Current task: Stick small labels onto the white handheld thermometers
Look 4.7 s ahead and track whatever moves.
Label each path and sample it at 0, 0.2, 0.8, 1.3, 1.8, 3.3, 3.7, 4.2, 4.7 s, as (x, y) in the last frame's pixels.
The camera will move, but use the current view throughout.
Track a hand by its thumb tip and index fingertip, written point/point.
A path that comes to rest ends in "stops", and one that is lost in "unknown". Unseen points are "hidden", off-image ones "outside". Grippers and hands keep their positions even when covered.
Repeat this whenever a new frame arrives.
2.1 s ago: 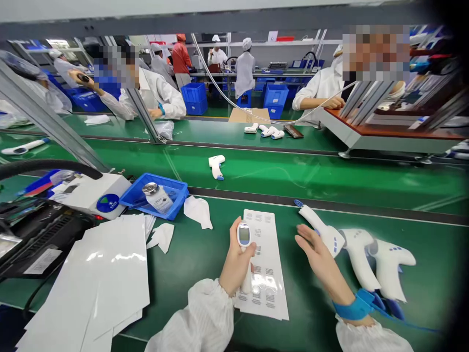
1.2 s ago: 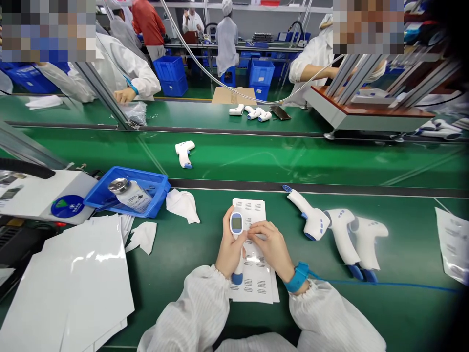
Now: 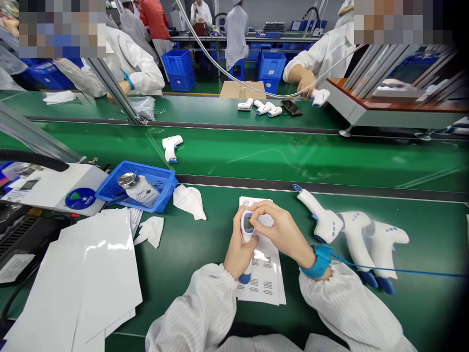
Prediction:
white and blue handheld thermometer: (248, 240) (246, 239) (247, 239) (247, 240) (248, 242) (246, 235) (242, 180) (226, 150) (226, 150)
white and blue handheld thermometer: (320, 96) (320, 96) (320, 96) (320, 96) (320, 96) (320, 96) (320, 96) (268, 146) (269, 190)
left hand: (258, 232)/(244, 206) (256, 231)/(244, 206) (255, 233)/(243, 206) (255, 233)/(244, 206) (254, 233)/(244, 206) (260, 239)/(239, 206) (250, 233)/(230, 205) (258, 242)/(246, 220) (249, 225)/(244, 195)
right hand: (255, 219)/(253, 223) (253, 218)/(252, 222) (252, 214)/(250, 218) (252, 214)/(250, 218) (252, 214)/(249, 218) (242, 230)/(242, 210) (245, 192)/(243, 183) (265, 155)/(266, 150) (255, 189)/(256, 193)

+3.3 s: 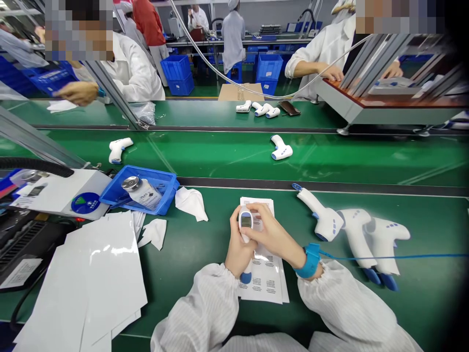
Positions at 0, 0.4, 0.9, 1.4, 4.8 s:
white and blue handheld thermometer: (245, 233) (243, 182) (126, 167) stops
white and blue handheld thermometer: (281, 149) (281, 149) (266, 148) (264, 188) outside
left hand: (261, 239)/(240, 206) (252, 233)/(231, 205) (259, 242)/(247, 220) (250, 225)/(245, 196) outside
right hand: (243, 230)/(243, 210) (245, 193)/(243, 184) (265, 156)/(266, 151) (255, 190)/(256, 193) unknown

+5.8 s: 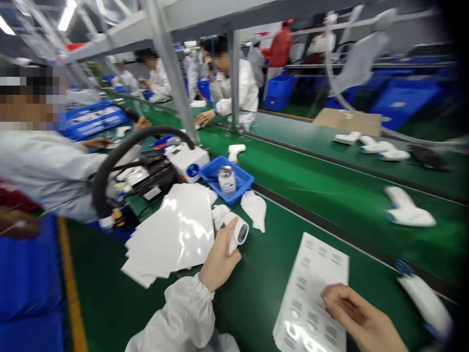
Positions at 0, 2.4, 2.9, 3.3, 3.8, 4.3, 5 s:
white and blue handheld thermometer: (405, 209) (85, 302) (105, 259) (113, 275) (329, 299) (329, 311) (327, 313)
left hand: (238, 248)/(237, 217) (95, 274)/(103, 271) (118, 242)/(119, 240) (146, 251)/(108, 232) (362, 319)/(332, 261) (349, 331)/(331, 270) (347, 327)/(329, 268)

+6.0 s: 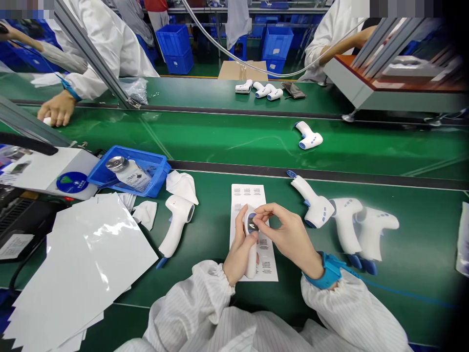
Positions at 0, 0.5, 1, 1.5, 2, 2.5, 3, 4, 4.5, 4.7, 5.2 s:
white and blue handheld thermometer: (251, 237) (253, 238) (251, 237) (249, 234) (249, 235) (252, 240) (254, 230) (237, 232) (250, 112) (240, 114) (240, 114)
white and blue handheld thermometer: (308, 137) (308, 137) (308, 137) (308, 137) (308, 137) (308, 137) (308, 137) (308, 137) (308, 137) (185, 107) (130, 111)
left hand: (256, 230)/(245, 207) (254, 231)/(245, 208) (254, 230)/(245, 208) (254, 229)/(245, 208) (252, 228)/(244, 208) (249, 217)/(248, 210) (248, 220)/(248, 208) (247, 230)/(229, 197) (240, 229)/(249, 216) (240, 227)/(248, 216) (216, 213)/(207, 188)
right hand: (258, 220)/(255, 215) (256, 217)/(258, 214) (256, 216)/(258, 215) (257, 215)/(259, 216) (251, 212)/(254, 214) (257, 212)/(255, 217) (256, 223)/(260, 223) (245, 221)/(244, 211) (254, 143)/(255, 135) (218, 140)/(217, 132) (223, 147)/(225, 138)

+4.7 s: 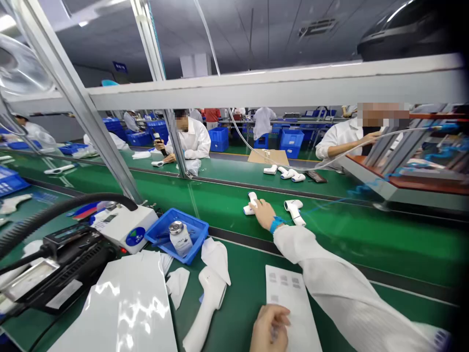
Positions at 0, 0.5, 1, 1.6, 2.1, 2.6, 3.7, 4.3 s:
white and blue handheld thermometer: (251, 203) (262, 234) (283, 317) (277, 301) (310, 343) (311, 340) (308, 338) (310, 334)
left hand: (280, 334)/(290, 318) (258, 303)/(251, 268) (268, 291)/(252, 259) (270, 289)/(257, 256) (304, 341)/(281, 288) (303, 342)/(281, 287) (291, 326)/(278, 289) (291, 319)/(277, 290)
right hand: (254, 213)/(253, 206) (264, 225)/(265, 217) (283, 294)/(276, 293) (277, 323)/(280, 326) (293, 311)/(296, 318) (292, 305)/(292, 310) (292, 303)/(292, 307) (288, 317)/(285, 297)

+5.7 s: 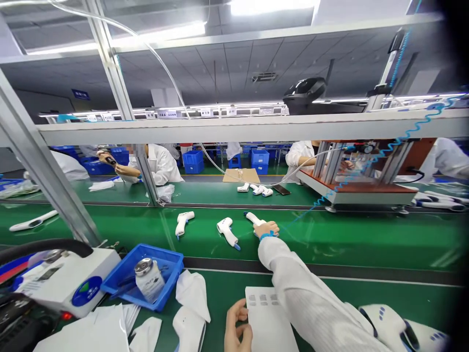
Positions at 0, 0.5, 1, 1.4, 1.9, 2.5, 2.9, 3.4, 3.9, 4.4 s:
white and blue handheld thermometer: hidden (270, 350) (270, 337) (268, 335) (269, 335) (271, 340) (271, 338) (272, 337) (271, 339) (270, 341)
left hand: (249, 319)/(245, 303) (259, 321)/(272, 312) (274, 320)/(251, 291) (273, 324)/(253, 291) (277, 325)/(257, 290) (280, 337)/(257, 291) stops

